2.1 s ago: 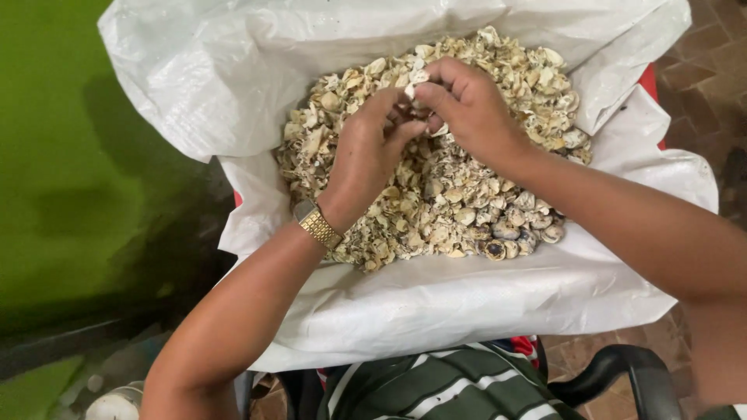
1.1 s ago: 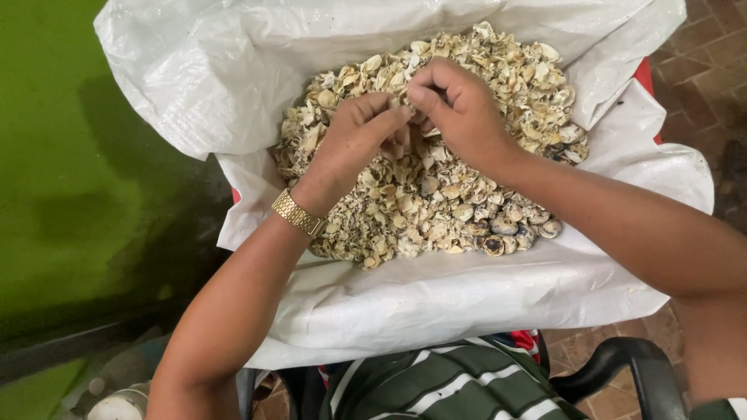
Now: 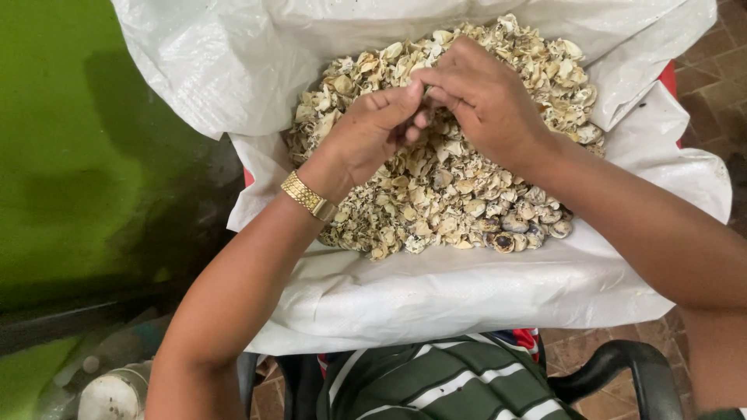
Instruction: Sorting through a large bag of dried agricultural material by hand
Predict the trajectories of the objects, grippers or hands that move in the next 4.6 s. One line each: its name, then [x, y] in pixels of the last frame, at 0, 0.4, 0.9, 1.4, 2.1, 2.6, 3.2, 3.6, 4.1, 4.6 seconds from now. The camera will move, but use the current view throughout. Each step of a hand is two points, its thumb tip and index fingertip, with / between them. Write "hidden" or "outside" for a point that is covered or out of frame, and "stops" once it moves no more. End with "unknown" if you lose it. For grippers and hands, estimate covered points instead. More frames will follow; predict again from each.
small pale dried husk piece: [424, 90] [425, 86] [429, 85] [429, 92] [424, 97] [409, 72] hidden hidden hidden hidden
left hand: [419, 92]/[425, 107] [423, 90]/[426, 120] [424, 93]/[420, 124] [428, 93]/[423, 113] [420, 82]/[408, 134] [404, 67]/[390, 103] [397, 65]/[387, 103] [421, 95]/[417, 107] [385, 54]/[381, 100] [392, 67]/[384, 98]
right hand: [434, 85]/[414, 77] [431, 82]/[421, 70] [433, 79]/[439, 94] [430, 85]/[429, 93] [427, 88]/[450, 113] [406, 109]/[405, 38] [347, 218]/[319, 204] [328, 215]/[308, 196] [413, 149]/[412, 146] [399, 177]/[391, 148]

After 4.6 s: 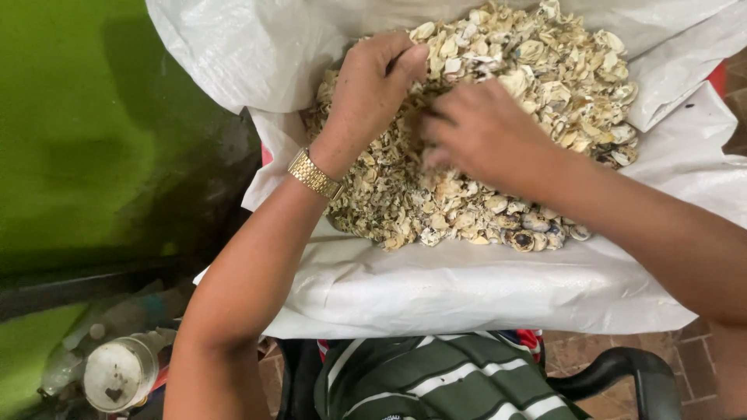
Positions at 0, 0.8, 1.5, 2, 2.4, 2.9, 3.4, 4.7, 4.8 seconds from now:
handful of dried husks: hidden [440, 129] [467, 81] [483, 83] hidden hidden hidden hidden hidden
left hand: [425, 47]/[413, 81] [428, 68]/[418, 91] [426, 92]/[430, 93] [411, 114]/[428, 115] [430, 147]/[420, 148] [434, 73]/[437, 102] [449, 84]/[436, 99] [449, 72]/[451, 92] [451, 73]/[452, 88]
right hand: [421, 165]/[416, 134] [465, 121]/[440, 131] [481, 109]/[445, 68] [453, 87]/[480, 55] [477, 135]/[447, 108] [443, 103]/[446, 85] [451, 95]/[460, 97] [451, 89]/[447, 71] [448, 96]/[444, 68]

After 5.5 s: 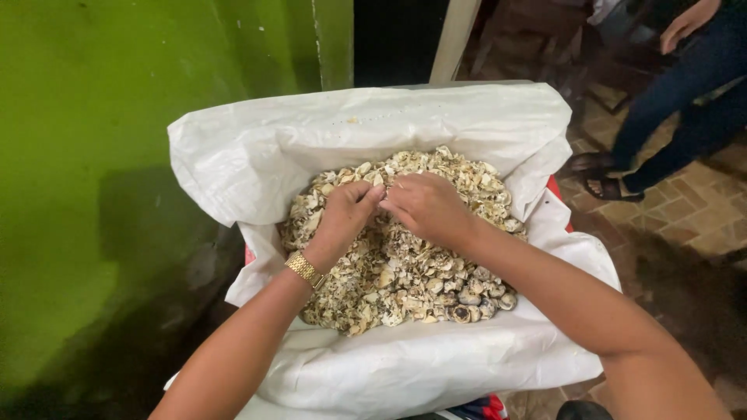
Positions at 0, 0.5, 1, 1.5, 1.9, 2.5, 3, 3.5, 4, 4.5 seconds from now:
left hand: [380, 188]/[378, 211] [382, 186]/[381, 199] [394, 190]/[391, 187] [389, 180]/[384, 196] [382, 172]/[382, 190] [353, 169]/[361, 166] [396, 197]/[388, 181] [397, 200]/[389, 182] [398, 201]/[393, 180] [391, 198]/[392, 183]
right hand: [385, 203]/[398, 212] [391, 197]/[403, 203] [396, 200]/[403, 196] [405, 203]/[404, 202] [321, 357]/[323, 333] [382, 218]/[367, 217] [401, 186]/[396, 190] [392, 188]/[391, 194] [394, 184]/[395, 195] [394, 180]/[397, 195]

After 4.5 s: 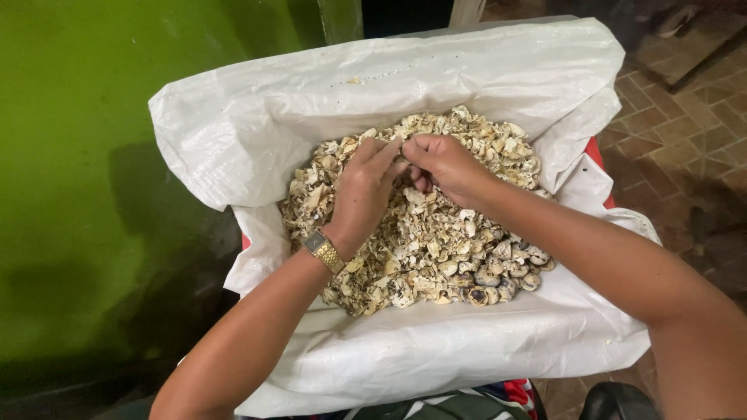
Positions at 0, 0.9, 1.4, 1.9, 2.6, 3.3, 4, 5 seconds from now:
left hand: [402, 166]/[402, 148] [381, 145]/[371, 170] [367, 149]/[367, 148] [354, 135]/[352, 160] [353, 137]/[360, 124] [336, 132]/[351, 139] [352, 130]/[340, 165] [350, 136]/[359, 135]
right hand: [405, 146]/[408, 163] [384, 294]/[361, 297] [389, 221]/[381, 222] [387, 195]/[399, 204] [350, 307]/[323, 296] [391, 180]/[388, 189] [389, 210]/[365, 212] [359, 281]/[341, 280]

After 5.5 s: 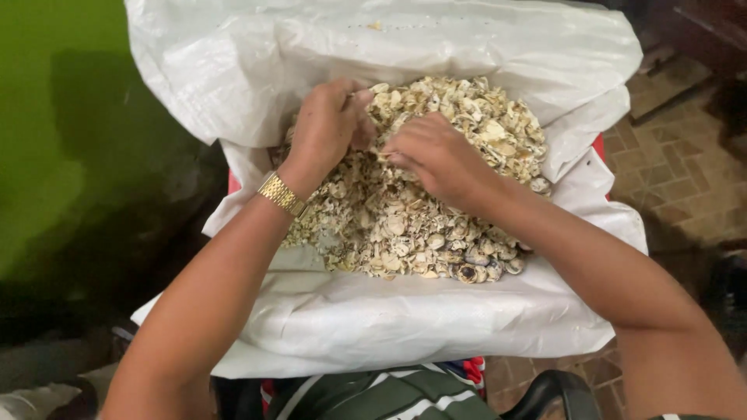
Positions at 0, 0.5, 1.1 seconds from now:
left hand: [364, 94]/[374, 105] [406, 119]/[368, 142] [408, 134]/[379, 156]
right hand: [388, 159]/[387, 168] [436, 217]/[431, 217] [432, 253]/[420, 232]

